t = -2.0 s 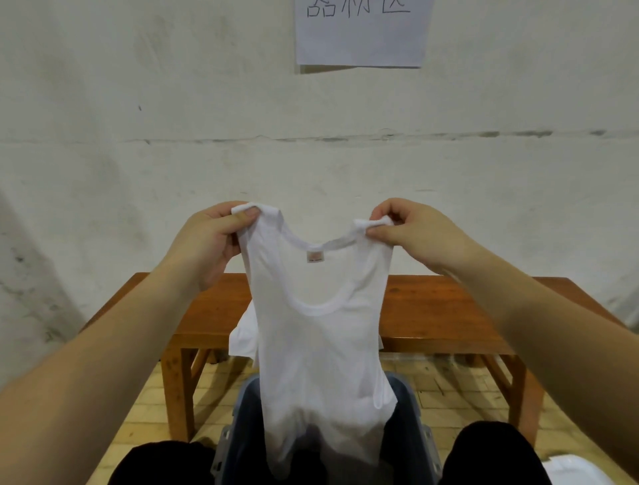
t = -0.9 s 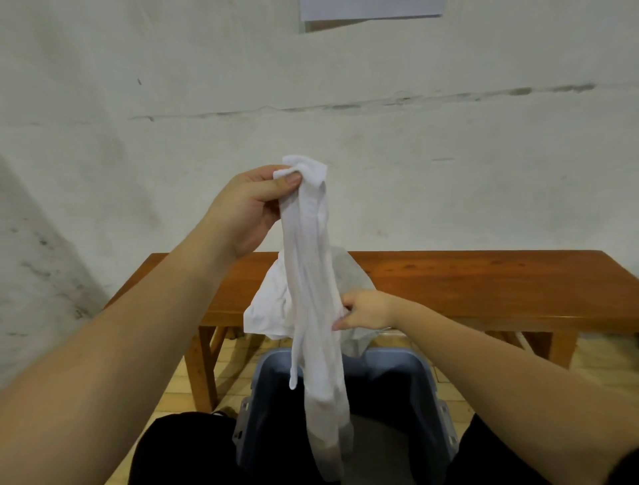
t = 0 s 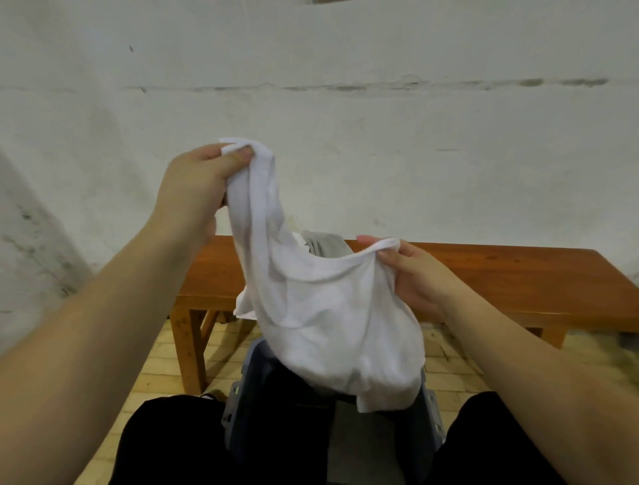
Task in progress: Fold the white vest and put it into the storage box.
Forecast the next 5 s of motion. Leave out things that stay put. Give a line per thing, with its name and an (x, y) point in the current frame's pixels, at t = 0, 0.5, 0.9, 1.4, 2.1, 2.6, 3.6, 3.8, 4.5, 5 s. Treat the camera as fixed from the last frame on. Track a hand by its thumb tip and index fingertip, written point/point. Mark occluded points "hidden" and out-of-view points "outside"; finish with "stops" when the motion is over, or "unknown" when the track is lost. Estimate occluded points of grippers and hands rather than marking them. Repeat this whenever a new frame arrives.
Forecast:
white vest: (319, 305) (333, 323) (325, 319) (351, 321) (332, 314) (335, 323) (342, 267) (343, 346) (347, 303) (351, 312)
left hand: (250, 149)/(256, 148) (314, 210)/(299, 202) (316, 321)/(305, 293) (304, 306)/(307, 304) (203, 241)/(208, 248) (206, 260)/(224, 260) (178, 201)/(191, 207) (230, 159)/(246, 172) (379, 208)/(365, 163) (325, 203)/(334, 210)
right hand: (372, 253)/(356, 245) (345, 256)/(333, 250) (354, 248)/(341, 241) (381, 242)/(366, 241) (464, 252)/(465, 252) (466, 266)/(456, 262) (510, 183)/(494, 188) (458, 175)/(456, 171) (357, 221)/(343, 170) (365, 212)/(373, 199)

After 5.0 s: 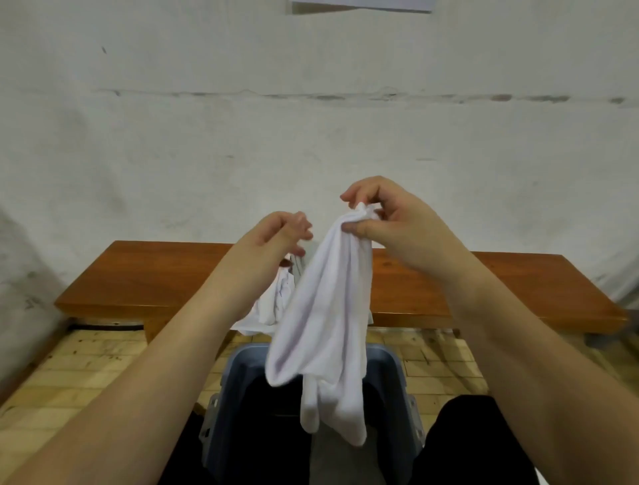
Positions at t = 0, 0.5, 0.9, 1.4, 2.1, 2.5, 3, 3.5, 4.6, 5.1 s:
white vest: (329, 325) (354, 281) (343, 269) (395, 264) (417, 250) (411, 290) (407, 297) (419, 307) (284, 405) (275, 454)
left hand: (303, 214)/(312, 221) (286, 226)/(294, 226) (302, 190)/(322, 191) (354, 205)/(353, 210) (396, 175)/(397, 177) (386, 269)/(394, 270) (388, 290)/(368, 290) (399, 296)/(396, 296) (245, 397)/(238, 400) unknown
right hand: (343, 224)/(351, 212) (405, 211)/(425, 211) (425, 235)/(439, 240) (464, 230)/(480, 230) (478, 189)/(472, 187) (462, 279)/(455, 281) (452, 306)/(459, 319) (462, 323)/(458, 321) (314, 400)/(317, 402) (309, 477)/(320, 479)

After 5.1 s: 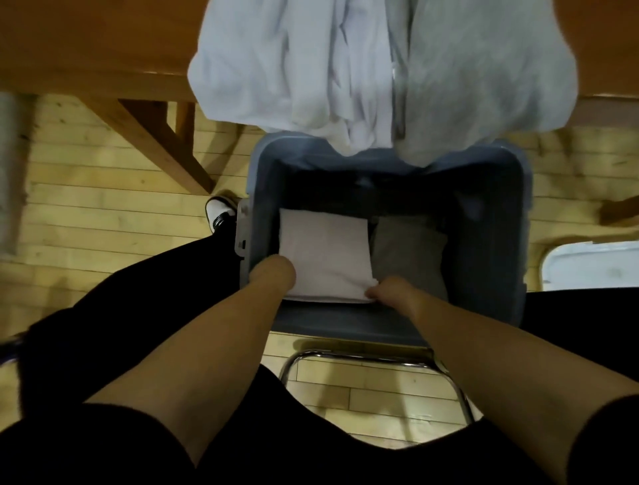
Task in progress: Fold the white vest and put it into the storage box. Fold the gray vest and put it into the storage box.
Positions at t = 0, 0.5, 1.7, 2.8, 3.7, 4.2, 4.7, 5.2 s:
white vest: (326, 255) (331, 282) stops
gray vest: (479, 70) (479, 70) outside hidden hidden hidden hidden hidden
right hand: (367, 293)/(378, 290) (382, 278)/(387, 290) (562, 55)/(520, 45) unknown

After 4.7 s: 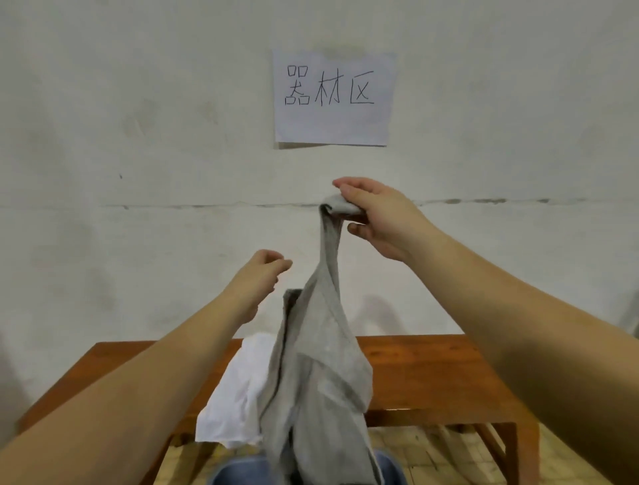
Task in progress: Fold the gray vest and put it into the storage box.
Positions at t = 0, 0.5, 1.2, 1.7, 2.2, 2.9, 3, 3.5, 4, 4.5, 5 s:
gray vest: (319, 370) (356, 328) (353, 336) (356, 345) (317, 341) (319, 355) (317, 359) (316, 382) (285, 383) (296, 403) (317, 433)
left hand: (289, 258)/(283, 260) (313, 324)/(317, 328) (270, 266)/(313, 269) (245, 216)/(238, 214) (236, 178)/(239, 175) (251, 194)/(254, 189) (259, 192)/(265, 188) (304, 238)/(311, 236) (259, 235)/(266, 232) (267, 232)/(271, 228) (291, 349)/(301, 365)
right hand: (339, 187)/(331, 185) (349, 177)/(344, 167) (386, 178)/(382, 166) (418, 181)/(409, 185) (407, 183)/(412, 198) (371, 185)/(359, 196) (363, 187)/(349, 201) (323, 235)/(323, 241) (324, 406)/(336, 414) (303, 338)/(293, 330) (330, 338)/(316, 338)

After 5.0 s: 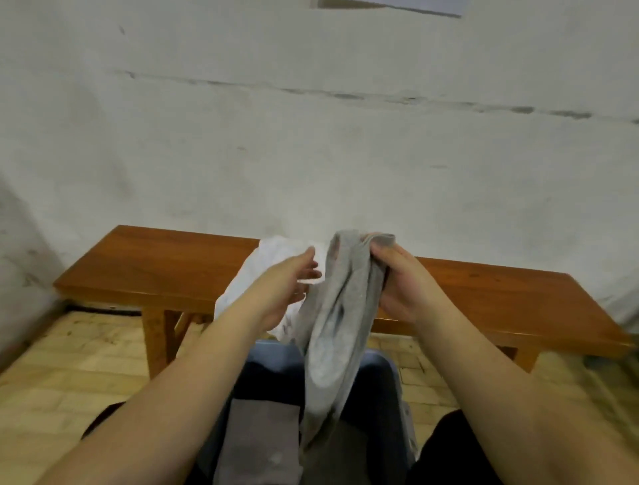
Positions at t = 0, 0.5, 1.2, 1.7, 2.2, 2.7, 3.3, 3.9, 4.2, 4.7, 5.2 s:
gray vest: (337, 330) (340, 331) (318, 333) (323, 312) (323, 318) (325, 288) (329, 265) (354, 304) (360, 302) (347, 309) (366, 278)
left hand: (315, 250)/(323, 268) (321, 322)/(325, 307) (218, 254)/(219, 252) (199, 235)/(198, 233) (203, 255)/(212, 245) (213, 218)/(204, 231) (175, 123)/(200, 132) (379, 157)/(383, 159) (387, 185)/(383, 160) (340, 177)/(336, 188) (293, 225)/(301, 230)
right hand: (363, 241)/(346, 240) (376, 246)/(353, 246) (441, 267)/(435, 271) (461, 253)/(453, 253) (453, 276)/(442, 267) (466, 245)/(456, 252) (487, 151)/(490, 162) (370, 169)/(379, 160) (366, 183)/(371, 172) (363, 183)/(376, 174) (406, 195)/(405, 170)

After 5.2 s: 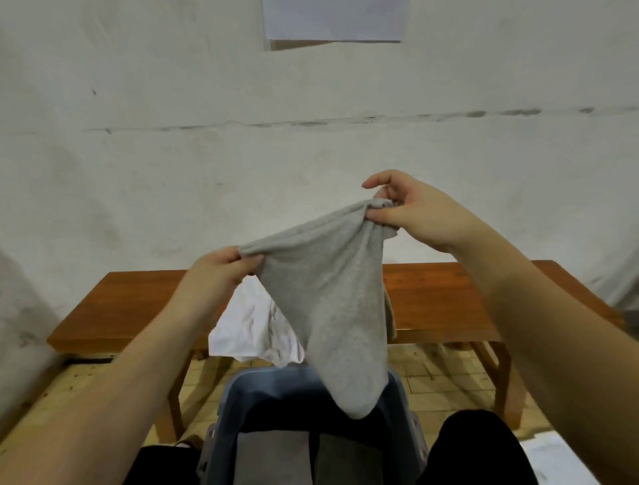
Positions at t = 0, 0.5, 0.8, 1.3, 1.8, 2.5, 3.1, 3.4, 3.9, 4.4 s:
gray vest: (337, 295) (324, 287) (339, 280) (381, 284) (384, 271) (378, 302) (380, 305) (381, 306) (380, 346) (358, 433)
left hand: (263, 254)/(272, 258) (269, 210)/(278, 212) (286, 213)/(296, 213) (337, 205)/(342, 209) (356, 200)/(355, 202) (336, 323)/(346, 327) (362, 314)/(338, 316) (362, 317)/(346, 319) (352, 355)/(351, 349) (324, 414)/(328, 419)
right hand: (364, 212)/(359, 189) (396, 225)/(400, 226) (409, 223)/(417, 221) (446, 212)/(451, 210) (426, 206)/(429, 206) (425, 327)/(414, 325) (418, 317)/(435, 326) (414, 322)/(418, 332) (422, 367)/(419, 362) (399, 434)/(395, 428)

